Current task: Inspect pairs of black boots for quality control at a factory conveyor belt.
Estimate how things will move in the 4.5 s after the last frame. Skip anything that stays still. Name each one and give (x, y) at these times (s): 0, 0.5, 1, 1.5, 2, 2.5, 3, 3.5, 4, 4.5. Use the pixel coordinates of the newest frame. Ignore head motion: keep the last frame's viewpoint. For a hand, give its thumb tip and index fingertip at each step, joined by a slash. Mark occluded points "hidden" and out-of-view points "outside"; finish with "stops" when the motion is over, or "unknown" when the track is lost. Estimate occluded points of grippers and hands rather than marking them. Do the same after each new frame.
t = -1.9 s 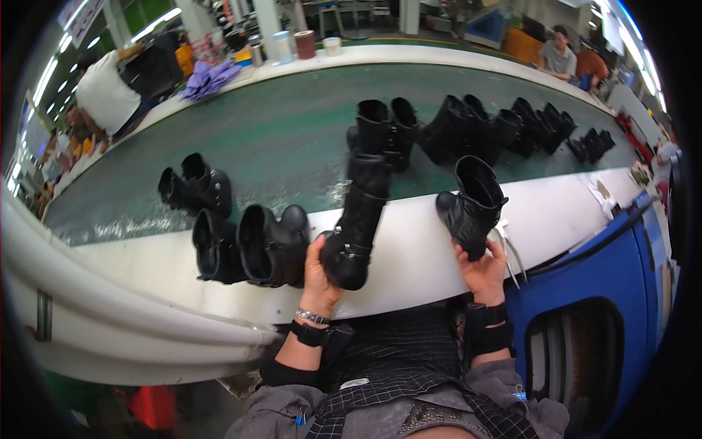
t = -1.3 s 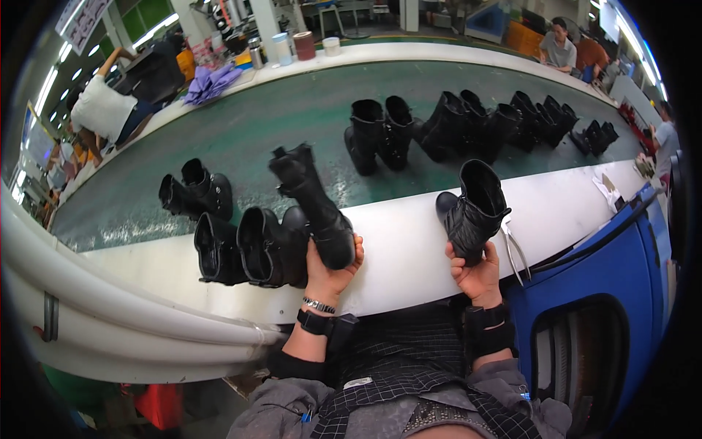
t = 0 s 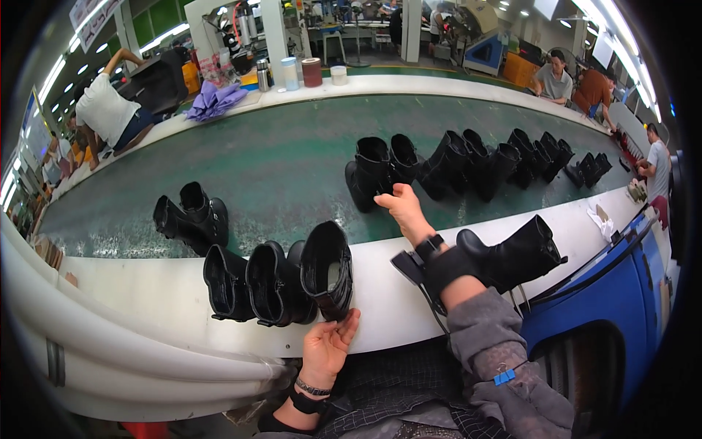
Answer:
black quilted buckle boot: (328, 271) (319, 283) (319, 283) (319, 283) (323, 280) (358, 299) (365, 300) (372, 281) (386, 301) (396, 322)
black quilted buckle boot: (406, 160) (397, 171) (443, 267) (467, 290) (467, 288) (479, 297) (487, 297) (457, 295) (455, 305) (468, 317)
left hand: (331, 323)/(344, 310) (341, 330)/(359, 333) (390, 289)/(395, 275) (355, 335)/(344, 332) (360, 304)/(336, 292) (371, 316)/(368, 300) (374, 320)/(377, 304) (371, 334)/(364, 312) (389, 303)/(377, 280) (389, 315)/(367, 277)
right hand: (378, 196)/(390, 185) (385, 182)/(380, 184) (472, 273)/(444, 268) (472, 306)/(462, 293) (435, 304)/(437, 285) (461, 315)/(444, 301) (466, 321)/(449, 307) (451, 329)/(444, 303) (433, 288)/(434, 267) (442, 317)/(449, 268)

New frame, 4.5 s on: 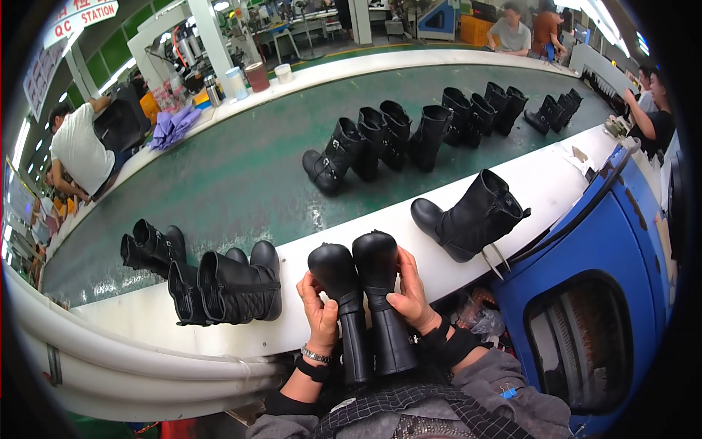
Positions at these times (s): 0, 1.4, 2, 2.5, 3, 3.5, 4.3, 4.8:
black quilted buckle boot: (343, 307) (282, 207) (281, 188) stops
black quilted buckle boot: (384, 299) (349, 162) (348, 162) (346, 166) stops
left hand: (332, 302)/(312, 267) (272, 208)/(288, 194) (274, 219)/(281, 212) (277, 218)/(285, 211) (277, 218)/(285, 211) stops
right hand: (390, 297)/(393, 244) (387, 172)/(367, 171) (369, 187)/(354, 188) (366, 191)/(352, 193) stops

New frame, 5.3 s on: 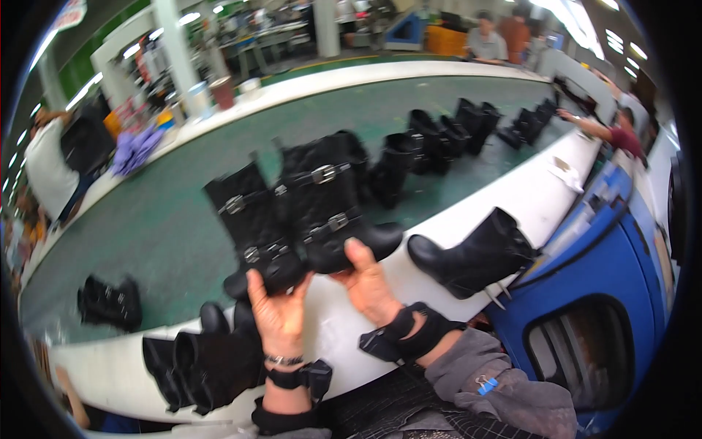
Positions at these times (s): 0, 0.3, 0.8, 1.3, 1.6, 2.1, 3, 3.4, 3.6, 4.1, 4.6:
black quilted buckle boot: (254, 230) (248, 229) (245, 227) (251, 228) (255, 227) (259, 228) (256, 230) (257, 229) (258, 228) (252, 232) (231, 256)
black quilted buckle boot: (327, 206) (326, 206) (320, 209) (324, 203) (329, 202) (334, 201) (342, 199) (342, 199) (341, 199) (341, 196) (336, 202)
left hand: (248, 274)/(265, 256) (241, 274)/(259, 255) (242, 274)/(260, 254) (251, 272)/(276, 255) (254, 272)/(282, 255) (257, 273)/(282, 255) (256, 275)/(269, 256) (256, 274)/(270, 256) (255, 274)/(270, 256) (246, 281)/(293, 271) (241, 289)/(272, 294)
right hand: (351, 242)/(338, 238) (343, 244)/(332, 236) (342, 242)/(327, 237) (359, 233)/(323, 248) (360, 234)/(325, 254) (364, 233)/(330, 250) (369, 235)/(342, 229) (368, 234)/(343, 231) (367, 234)/(341, 231) (372, 230)/(344, 232) (368, 229)/(338, 235)

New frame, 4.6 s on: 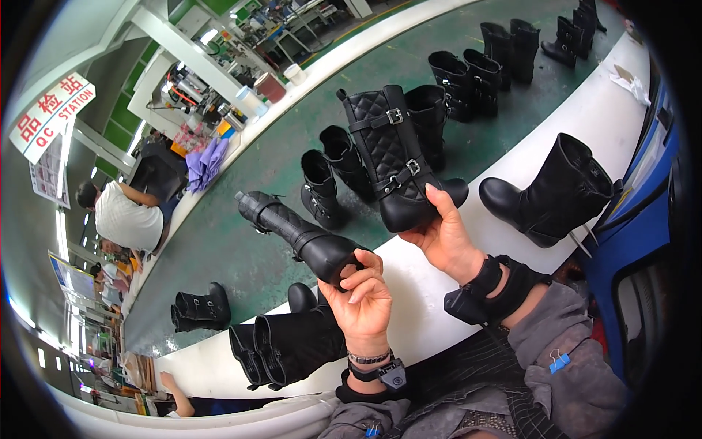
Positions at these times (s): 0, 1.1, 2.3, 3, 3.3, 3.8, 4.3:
black quilted buckle boot: (302, 239) (312, 218) (323, 214) (323, 214) (322, 215) stops
left hand: (317, 268)/(347, 267) (325, 258)/(343, 242) (331, 255)/(349, 239) (332, 255)/(350, 239) (332, 257)/(348, 241) stops
right hand: (433, 183)/(407, 194) (433, 191)/(404, 194) (432, 191)/(406, 197) (432, 192)/(407, 200) (430, 193)/(404, 199) (427, 197)/(401, 196) (431, 193)/(404, 197)

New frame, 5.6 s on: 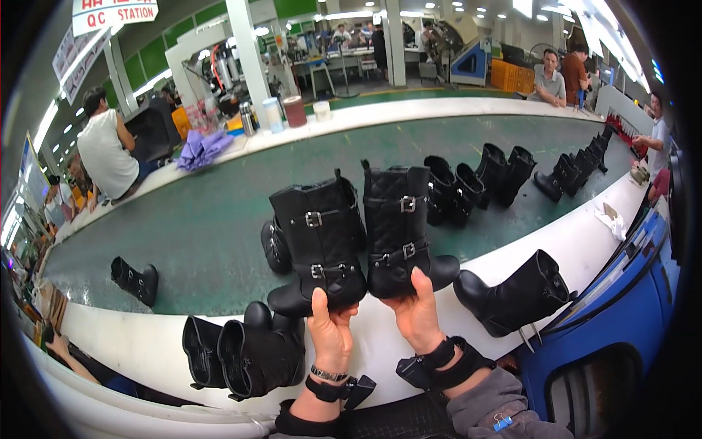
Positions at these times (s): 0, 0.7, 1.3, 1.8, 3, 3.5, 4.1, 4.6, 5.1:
black quilted buckle boot: (318, 248) (320, 247) (322, 268) (313, 357) (458, 127) (363, 266) (389, 270) (400, 295) (379, 334)
black quilted buckle boot: (399, 233) (397, 233) (373, 245) (353, 283) (508, 157) (404, 259) (424, 271) (444, 285) (429, 301)
left hand: (315, 290)/(333, 283) (316, 291)/(330, 283) (312, 291)/(349, 285) (312, 307)/(340, 301) (445, 149)/(479, 163) (372, 274)/(402, 282) (378, 281)/(407, 295) (381, 311)/(399, 309) (403, 381)/(372, 342)
right hand: (420, 268)/(393, 262) (418, 269)/(394, 261) (411, 269)/(375, 280) (400, 274)/(370, 277) (528, 198)/(508, 178) (441, 283)/(418, 281) (446, 291)/(423, 294) (458, 299)/(424, 299) (441, 305)/(419, 303)

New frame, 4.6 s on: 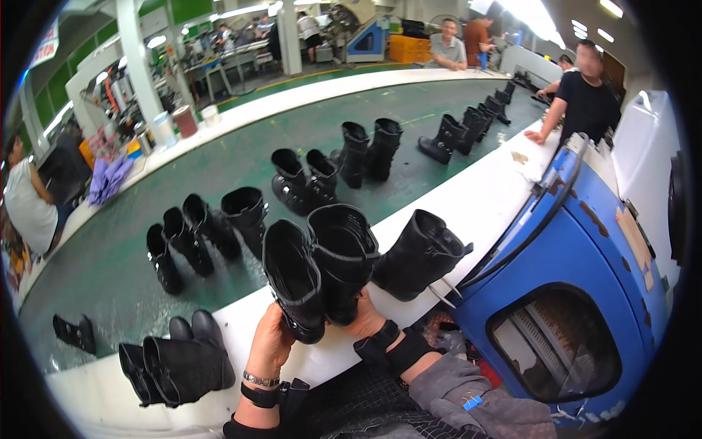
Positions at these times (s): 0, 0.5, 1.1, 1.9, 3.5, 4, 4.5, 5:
black quilted buckle boot: (294, 281) (290, 321) (232, 333) (212, 357) (201, 355) (202, 361) (192, 358) (183, 350)
black quilted buckle boot: (343, 261) (334, 279) (373, 245) (412, 272) (375, 290) stops
black quilted buckle boot: (162, 259) (162, 259) (162, 259) (162, 259) (162, 259) (152, 264) (160, 263) (261, 339)
black quilted buckle boot: (188, 241) (188, 241) (188, 241) (188, 241) (188, 241) (177, 256) (196, 217) (291, 292)
left hand: (279, 299)/(299, 294) (329, 361)/(285, 330) (266, 345)/(251, 336) (246, 362)/(235, 355) (233, 371)/(219, 358) (235, 369)/(217, 358) (227, 364)/(213, 357) (218, 364)/(185, 362)
right hand: (355, 273)/(321, 279) (340, 281)/(319, 284) (381, 267)/(341, 282) (449, 293)/(435, 279) (153, 282)/(137, 247) (137, 255)/(143, 248) (113, 225)/(123, 213) (261, 377)/(268, 366)

